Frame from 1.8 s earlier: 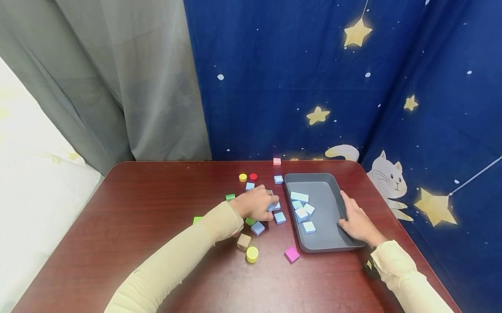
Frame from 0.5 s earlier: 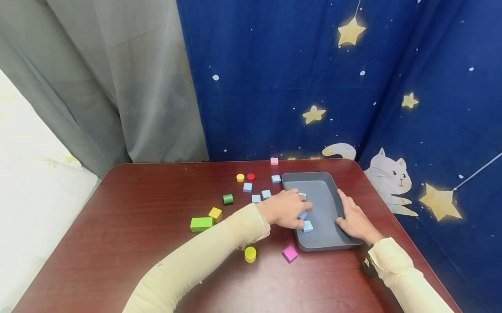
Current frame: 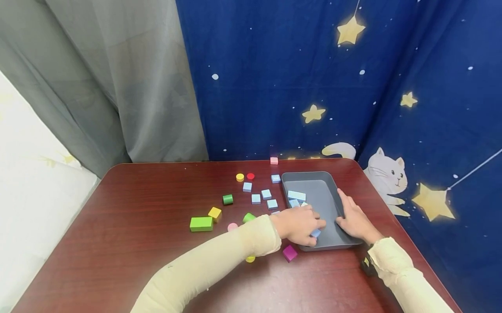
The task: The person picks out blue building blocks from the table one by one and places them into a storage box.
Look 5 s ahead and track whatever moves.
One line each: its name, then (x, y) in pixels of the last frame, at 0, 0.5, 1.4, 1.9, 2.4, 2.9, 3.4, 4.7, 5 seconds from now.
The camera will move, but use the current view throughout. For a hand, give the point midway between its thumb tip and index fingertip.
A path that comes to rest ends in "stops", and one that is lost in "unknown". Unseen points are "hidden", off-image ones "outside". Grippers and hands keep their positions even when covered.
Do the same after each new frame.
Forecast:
small light blue square block: (256, 228) (256, 228) (256, 228) (256, 228) (257, 227) (258, 225) (260, 212) (274, 207) (279, 208)
left hand: (315, 235) (315, 240) (292, 213) (262, 223) (256, 233) (258, 231) (260, 219) (274, 213) (278, 213)

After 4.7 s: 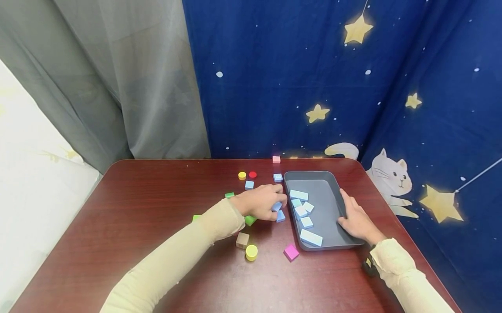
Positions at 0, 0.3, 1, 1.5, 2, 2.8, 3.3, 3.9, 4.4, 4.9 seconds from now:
small light blue square block: (277, 206) (281, 208) (296, 210) (308, 220) (318, 228) stops
left hand: (276, 212) (281, 213) (296, 217) (308, 224) (317, 231) (318, 230) (305, 216) (284, 212) (280, 222) (280, 222)

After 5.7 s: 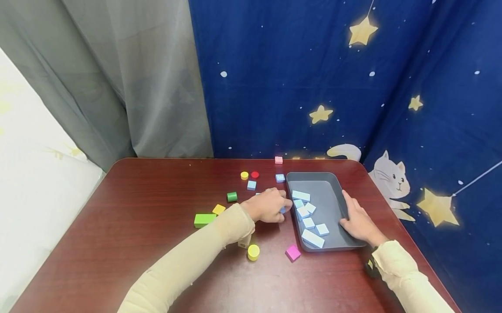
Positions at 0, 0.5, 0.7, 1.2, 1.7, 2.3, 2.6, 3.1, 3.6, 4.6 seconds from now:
small light blue square block: (283, 210) (281, 209) (281, 210) (281, 215) (291, 216) (306, 217) (313, 220) (318, 221) (322, 220) (315, 218)
left hand: (279, 215) (282, 214) (281, 214) (282, 219) (292, 221) (306, 220) (312, 223) (316, 224) (319, 221) (288, 203)

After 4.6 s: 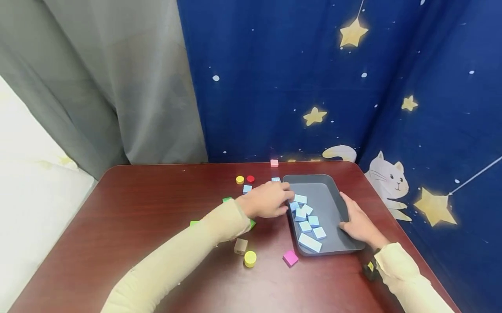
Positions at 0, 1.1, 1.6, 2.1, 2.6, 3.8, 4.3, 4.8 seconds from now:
small light blue square block: hidden (258, 201) (257, 202) (261, 200) (274, 199) hidden hidden hidden
dark gray storage tray: (322, 214) (322, 214) (322, 214) (320, 213) (317, 213) (309, 212) stops
left hand: (285, 206) (255, 203) (255, 203) (255, 204) (271, 203) (311, 217) (317, 223) (316, 222)
right hand: (337, 209) (336, 226) (336, 228) (336, 228) (333, 228) (325, 228) stops

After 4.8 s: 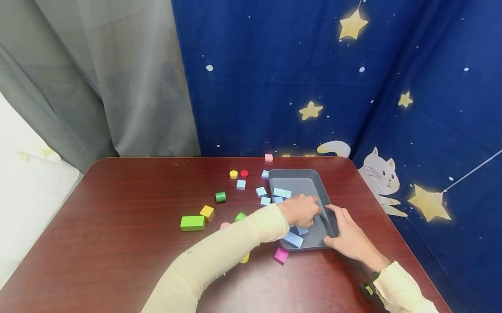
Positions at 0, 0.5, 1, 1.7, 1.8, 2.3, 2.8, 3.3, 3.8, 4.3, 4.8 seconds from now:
left hand: (310, 219) (300, 209) (274, 192) (262, 179) (262, 177) (269, 176) (272, 177) (263, 174) (263, 175) (280, 192) (294, 223)

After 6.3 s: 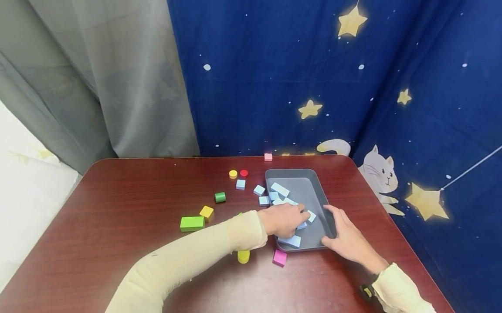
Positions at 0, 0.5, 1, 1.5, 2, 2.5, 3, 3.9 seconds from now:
left hand: (297, 227) (290, 223) (268, 195) (247, 187) (240, 189) (237, 190) (244, 190) (285, 208)

